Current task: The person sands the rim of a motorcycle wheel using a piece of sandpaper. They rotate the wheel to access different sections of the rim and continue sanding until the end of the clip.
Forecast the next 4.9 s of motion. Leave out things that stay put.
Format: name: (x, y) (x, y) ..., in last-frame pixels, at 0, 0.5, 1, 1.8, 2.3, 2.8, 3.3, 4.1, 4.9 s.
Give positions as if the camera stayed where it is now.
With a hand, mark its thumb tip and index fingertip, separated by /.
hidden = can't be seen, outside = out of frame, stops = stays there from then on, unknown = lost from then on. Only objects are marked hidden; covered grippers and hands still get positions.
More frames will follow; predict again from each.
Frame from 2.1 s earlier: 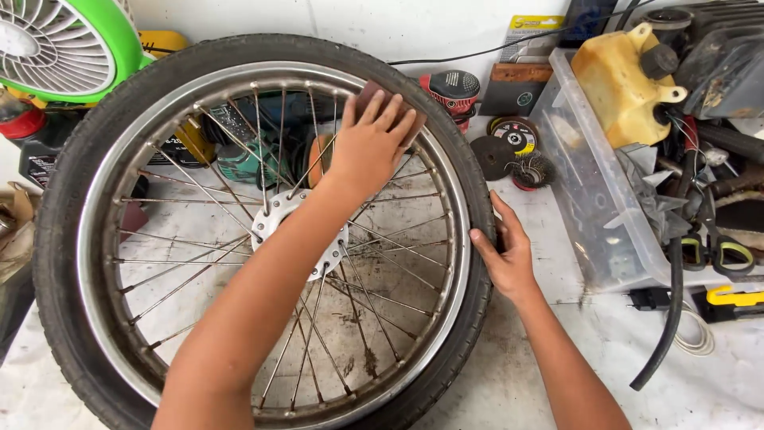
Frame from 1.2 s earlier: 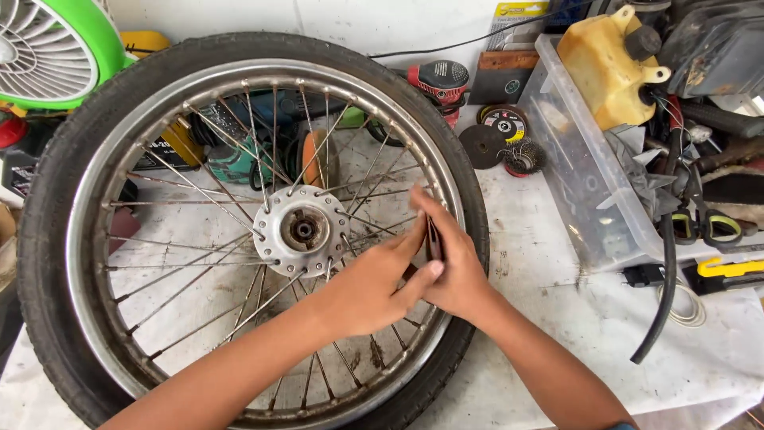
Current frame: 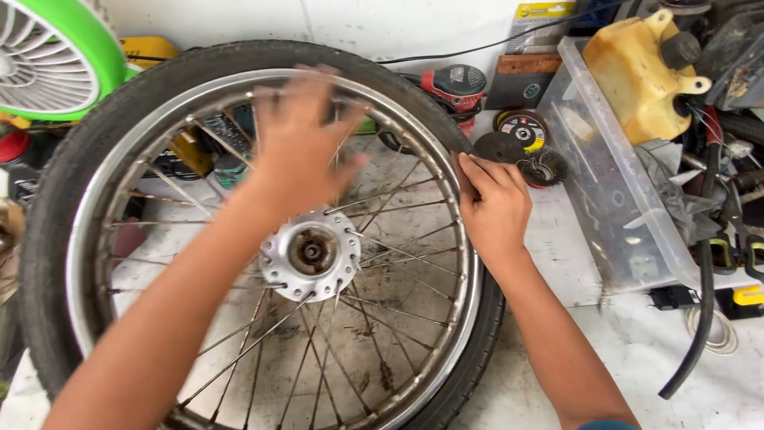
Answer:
spoked motorcycle wheel: (275, 248) (300, 253) (300, 255) (292, 256) (294, 254) (295, 258) (298, 256) (299, 256) (270, 270)
folded reddish-brown sandpaper: (470, 179) (333, 89) (329, 86) (337, 100) (275, 71) (277, 80) (341, 93) (233, 105) (229, 97)
left hand: (368, 156)/(368, 102) (133, 159)/(72, 109) (133, 164)/(73, 115) (127, 164)/(72, 115) (127, 162)/(72, 112) (132, 163)/(71, 116) (132, 166)/(72, 117) (132, 170)/(75, 123) (91, 202)/(45, 139)
right hand: (468, 174)/(460, 157) (328, 101)/(321, 73) (319, 99)/(311, 72) (335, 119)/(318, 86) (265, 88)/(249, 60) (272, 92)/(258, 58) (335, 108)/(328, 74) (230, 125)/(217, 104) (215, 135)/(187, 92)

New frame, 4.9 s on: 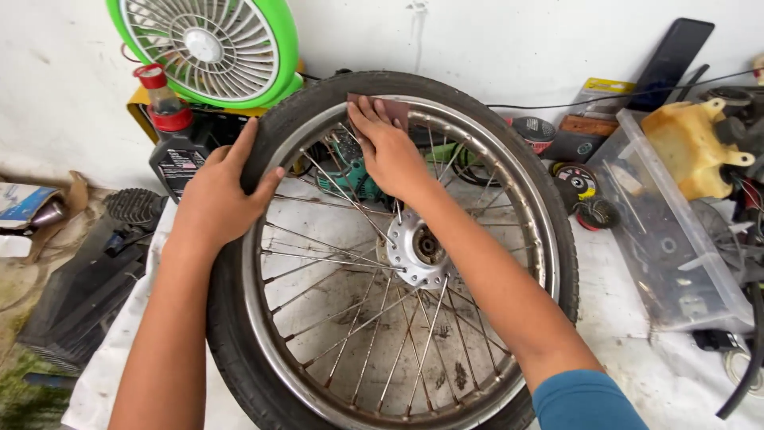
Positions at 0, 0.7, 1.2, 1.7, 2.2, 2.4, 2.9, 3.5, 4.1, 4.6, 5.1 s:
folded reddish-brown sandpaper: (382, 112) (394, 103) (360, 106) (347, 121) (386, 91) (363, 102) (342, 123) (318, 124) (298, 141) (292, 141) (328, 112)
green desk fan: (204, 47) (204, 47) (204, 47) (204, 47) (217, 39) (223, 39) (228, 40) (220, 51) stops
left hand: (281, 174)/(255, 121) (282, 175)/(256, 123) (251, 169)/(241, 135) (138, 23)/outside (163, 6)/outside (173, 10)/outside (182, 14)/outside (189, 93)/(155, 71) (190, 220)/(215, 164) (194, 227)/(210, 179) (191, 227)/(206, 180)
right hand: (361, 140)/(350, 103) (364, 125)/(363, 105) (323, 144)/(311, 118) (332, 160)/(314, 138) (374, 117)/(358, 86) (350, 139)/(331, 108) (337, 153)/(318, 126) (351, 163)/(303, 129) (321, 183)/(278, 154) (316, 179)/(274, 149) (325, 146)/(292, 132)

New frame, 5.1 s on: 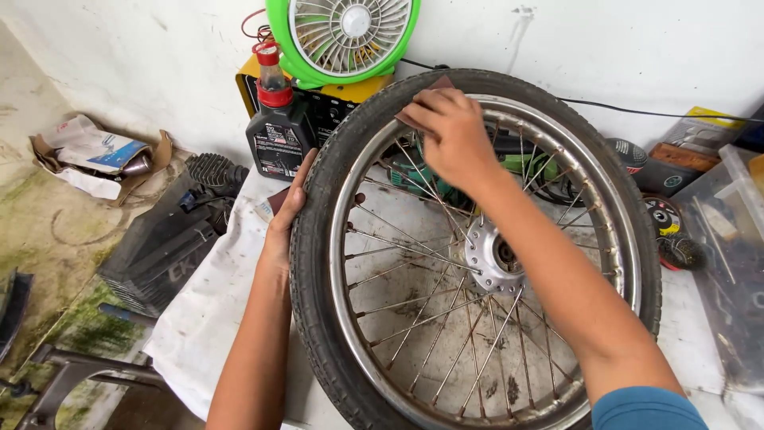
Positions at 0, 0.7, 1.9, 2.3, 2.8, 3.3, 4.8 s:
folded reddish-brown sandpaper: (427, 100) (369, 149) (354, 176) (375, 135) (364, 155) (374, 169) (431, 110)
right hand: (417, 133)/(390, 115) (378, 177)/(342, 164) (372, 217)/(324, 214) (379, 197)/(337, 186) (375, 202)/(327, 209) (384, 216)/(332, 216) (411, 149)/(393, 111)

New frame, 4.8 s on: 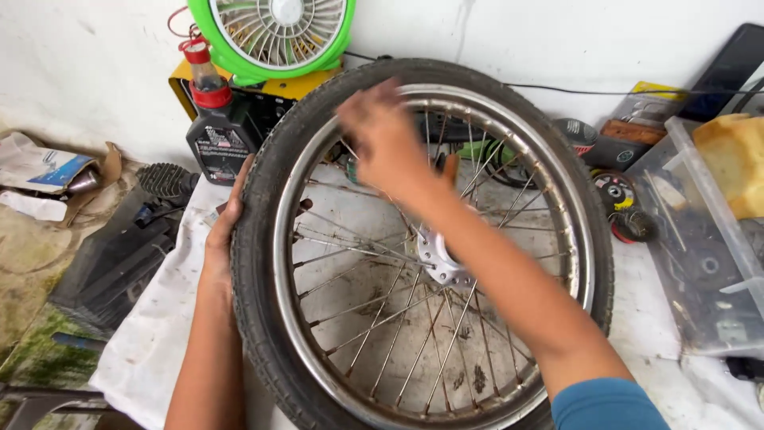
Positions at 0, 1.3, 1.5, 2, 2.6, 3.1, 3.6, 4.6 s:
spoked motorcycle wheel: (427, 251) (419, 250) (416, 252) (408, 259) (413, 252) (414, 258) stops
folded reddish-brown sandpaper: (372, 103) (284, 166) (330, 113) (328, 115) (326, 118) (325, 124) stops
right hand: (357, 146)/(332, 107) (302, 205)/(279, 219) (315, 169)/(291, 175) (342, 131)/(330, 134) (296, 173)/(291, 179) (299, 173)/(298, 183) (290, 181)/(295, 188) (282, 166)/(302, 177)

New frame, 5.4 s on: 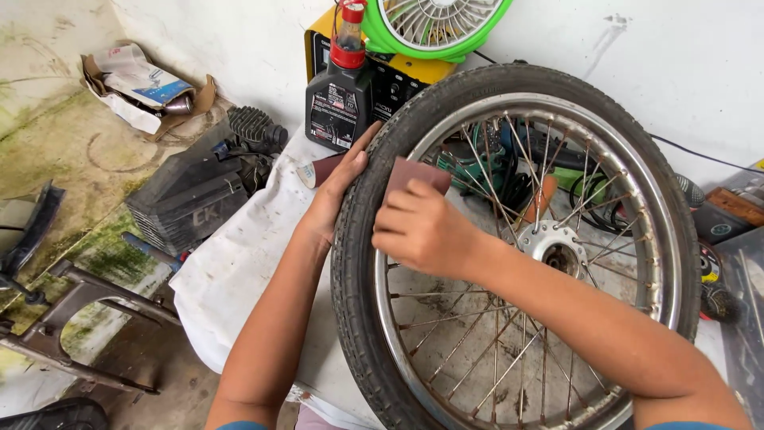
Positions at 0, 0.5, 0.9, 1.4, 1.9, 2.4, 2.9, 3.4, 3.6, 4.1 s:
folded reddish-brown sandpaper: (415, 184) (408, 218) (430, 157) (453, 130) (441, 140) (529, 93) (534, 93) (626, 133) (633, 142) (515, 96)
right hand: (376, 226)/(382, 235) (365, 278)/(382, 281) (372, 225)/(384, 223) (383, 187)/(399, 183) (387, 197)/(399, 201) (532, 99)/(522, 98) (534, 104)/(526, 97) (622, 141)/(611, 137) (635, 149)/(625, 143) (518, 103)/(513, 104)

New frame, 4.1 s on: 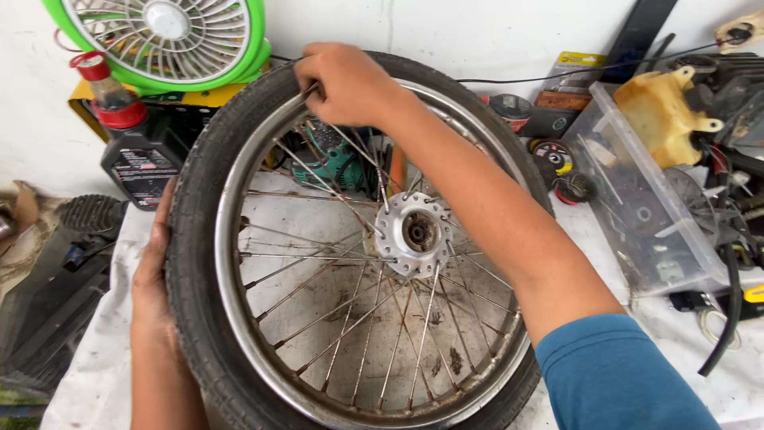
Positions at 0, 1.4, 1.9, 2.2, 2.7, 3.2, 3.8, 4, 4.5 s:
spoked motorcycle wheel: (375, 244) hidden hidden hidden (363, 252) (361, 283) (352, 290) (349, 290) (340, 295)
folded reddish-brown sandpaper: (313, 88) (547, 248) (535, 337) (520, 420) outside outside outside outside outside
right hand: (319, 94)/(315, 96) (547, 222)/(532, 223) (534, 307)/(533, 303) (503, 386)/(500, 379) outside outside outside outside outside

